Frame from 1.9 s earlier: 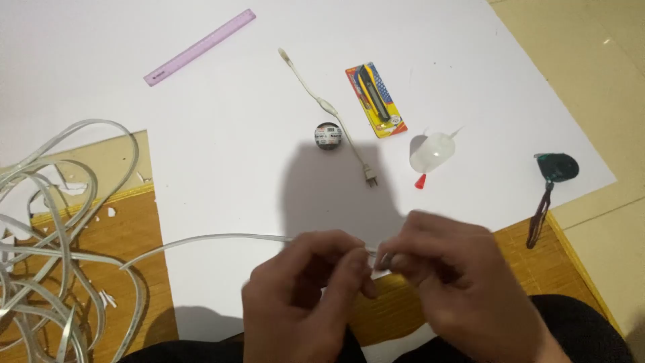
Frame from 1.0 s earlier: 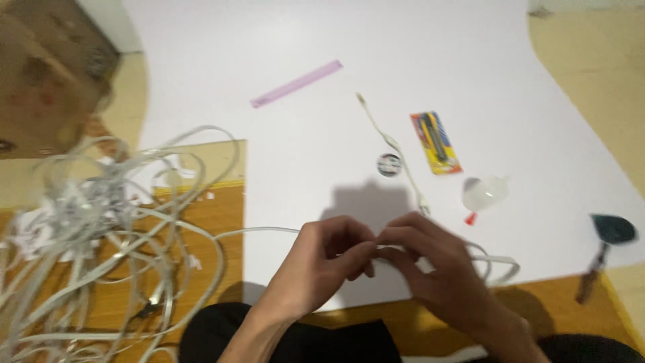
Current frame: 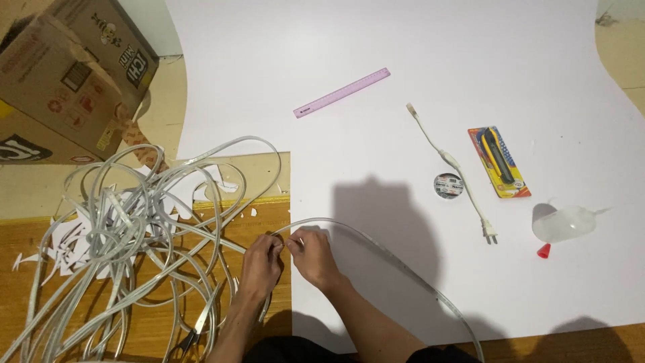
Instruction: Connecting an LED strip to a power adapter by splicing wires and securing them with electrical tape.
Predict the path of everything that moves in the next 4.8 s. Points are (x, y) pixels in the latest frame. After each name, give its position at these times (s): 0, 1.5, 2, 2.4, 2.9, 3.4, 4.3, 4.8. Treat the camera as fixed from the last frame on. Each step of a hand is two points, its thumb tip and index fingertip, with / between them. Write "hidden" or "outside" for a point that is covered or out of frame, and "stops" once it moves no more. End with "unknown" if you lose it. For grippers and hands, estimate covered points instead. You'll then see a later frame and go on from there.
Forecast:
short LED strip piece: (428, 287) (418, 278) (434, 311) (534, 321) (576, 312) (471, 250) (476, 252) (477, 253)
small white two-pin connector: hidden hidden hidden hidden (562, 282) (595, 302) stops
left hand: (280, 246)/(280, 251) (277, 255)/(282, 252) (336, 234)/(337, 231) (528, 271)/(525, 274) (553, 286)/(554, 285) (589, 319)/(585, 318) (588, 324)/(582, 320) (590, 323)/(589, 322)
right hand: (291, 241)/(291, 244) (293, 245)/(290, 245) (381, 230)/(379, 220) (554, 279)/(604, 258) (575, 299)/(561, 292) (602, 322)/(579, 312) (606, 324)/(579, 305) (605, 325)/(574, 306)

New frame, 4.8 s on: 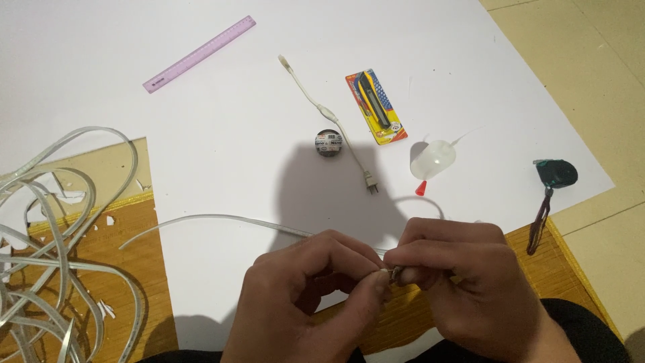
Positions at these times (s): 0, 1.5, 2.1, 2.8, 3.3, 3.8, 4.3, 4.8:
short LED strip piece: (297, 232) (294, 232) (350, 248) (358, 246) (350, 244) (298, 230) (285, 224) (292, 230)
small white two-pin connector: (387, 272) (373, 264) (383, 298) (373, 275) (374, 275) (368, 253) (361, 243) (366, 241)
left hand: (383, 296)/(376, 298) (370, 275)/(370, 281) (376, 311)/(372, 313) (369, 294)/(366, 296) (366, 287)/(364, 292) (365, 263)/(366, 273) (357, 251)/(358, 258) (357, 246)/(361, 250)
right hand: (420, 281)/(386, 272) (405, 271)/(370, 259) (398, 297)/(383, 292) (411, 279)/(375, 272) (405, 281)/(372, 272) (413, 277)/(372, 256) (376, 256)/(362, 256) (384, 257)/(380, 273)

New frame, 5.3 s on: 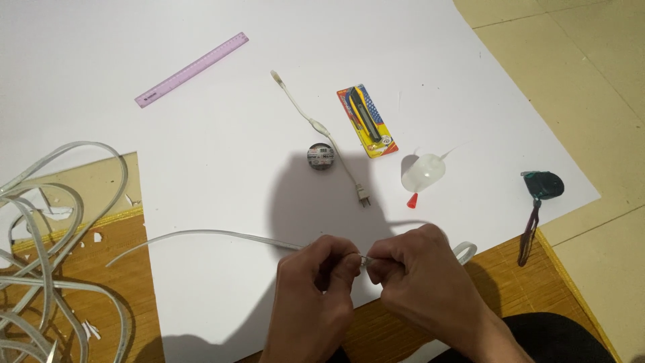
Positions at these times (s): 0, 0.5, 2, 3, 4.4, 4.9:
short LED strip piece: (287, 245) (289, 246) (273, 246) (285, 247) (366, 302) outside
small white two-pin connector: (361, 258) (361, 260) (356, 263) (355, 264) (396, 307) outside
left hand: (355, 267)/(358, 269) (354, 268)/(361, 267) (353, 268)/(355, 279) (351, 268)/(355, 278) outside/(386, 326) outside
right hand: (381, 269)/(382, 296) (379, 273)/(387, 294) (383, 258)/(359, 257) (382, 271)/(382, 286) (418, 304)/(376, 295) outside

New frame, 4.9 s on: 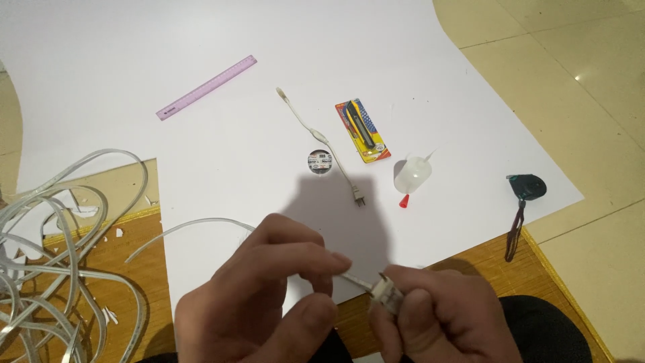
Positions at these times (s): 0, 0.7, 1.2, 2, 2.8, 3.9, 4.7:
short LED strip piece: (353, 279) (263, 254) (288, 274) (281, 266) (281, 264) (275, 273) (276, 285)
small white two-pin connector: (382, 289) (362, 244) (433, 300) (403, 314) (392, 324) (365, 327) (386, 352)
left hand: (328, 309)/(342, 273) (353, 295)/(354, 280) (394, 317)/(403, 291) (365, 304)/(376, 317) (354, 309)/(369, 318) (331, 305)/(374, 323) (350, 314)/(391, 354)
right hand: (409, 295)/(365, 321) (387, 281)/(391, 251) (444, 298)/(438, 294) (416, 309)/(425, 341) (410, 324)/(418, 345) outside/(374, 323) outside/(407, 361)

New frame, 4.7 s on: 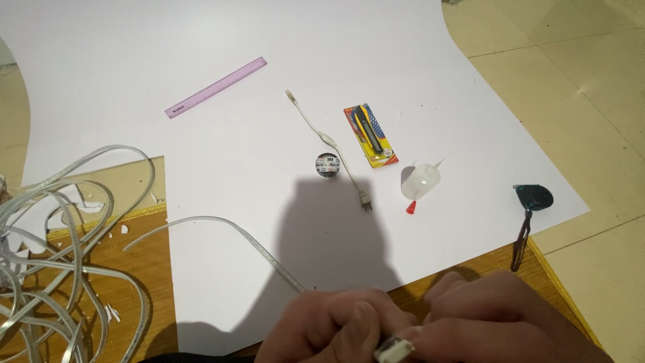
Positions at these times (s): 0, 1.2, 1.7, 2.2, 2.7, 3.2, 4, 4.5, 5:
short LED strip piece: (294, 282) (295, 277) (298, 276) (295, 273) (286, 264) (304, 272) (296, 272) (302, 275) (358, 295)
small white two-pin connector: (399, 352) (425, 316) (411, 313) (398, 289) (394, 265) (387, 255) (378, 242) (366, 233) (353, 225)
left hand: (369, 313)/(406, 353) (402, 303)/(386, 315) (390, 296)/(381, 314) (377, 277)/(378, 295) (404, 295)/(379, 279) (382, 265)/(384, 263) (366, 253)/(372, 251) (369, 265)/(370, 259) (345, 225)/(352, 241)
right hand: outside/(420, 362) (431, 301)/(432, 336) (411, 301)/(413, 323) (406, 277)/(409, 313) (395, 258)/(406, 291) (399, 271)/(402, 272) (384, 246)/(384, 272) (377, 262)/(377, 270) (415, 207)/(392, 221)

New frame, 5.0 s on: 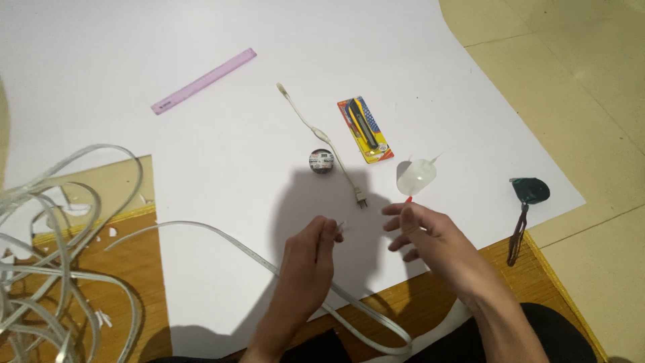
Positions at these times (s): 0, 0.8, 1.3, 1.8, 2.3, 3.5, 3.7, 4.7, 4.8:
short LED strip piece: (348, 297) (394, 315) (391, 321) (389, 323) (381, 296) (311, 261) (309, 261) stops
small white two-pin connector: (343, 226) (535, 123) (428, 166) (409, 220) (390, 257) hidden hidden hidden hidden
left hand: (333, 226)/(341, 242) (514, 197)/(472, 157) (374, 253)/(379, 245) (377, 262)/(384, 266) (376, 267)/(376, 276) (378, 268)/(375, 288) (379, 267)/(372, 286) (366, 262)/(364, 279) (368, 261)/(364, 278)
right hand: (405, 207)/(383, 220) (503, 231)/(478, 231) (441, 259)/(427, 268) (418, 266)/(394, 250) (393, 253)/(399, 269) (385, 274)/(398, 277) (386, 267)/(394, 275) (373, 268)/(381, 271) (376, 268)/(379, 272)

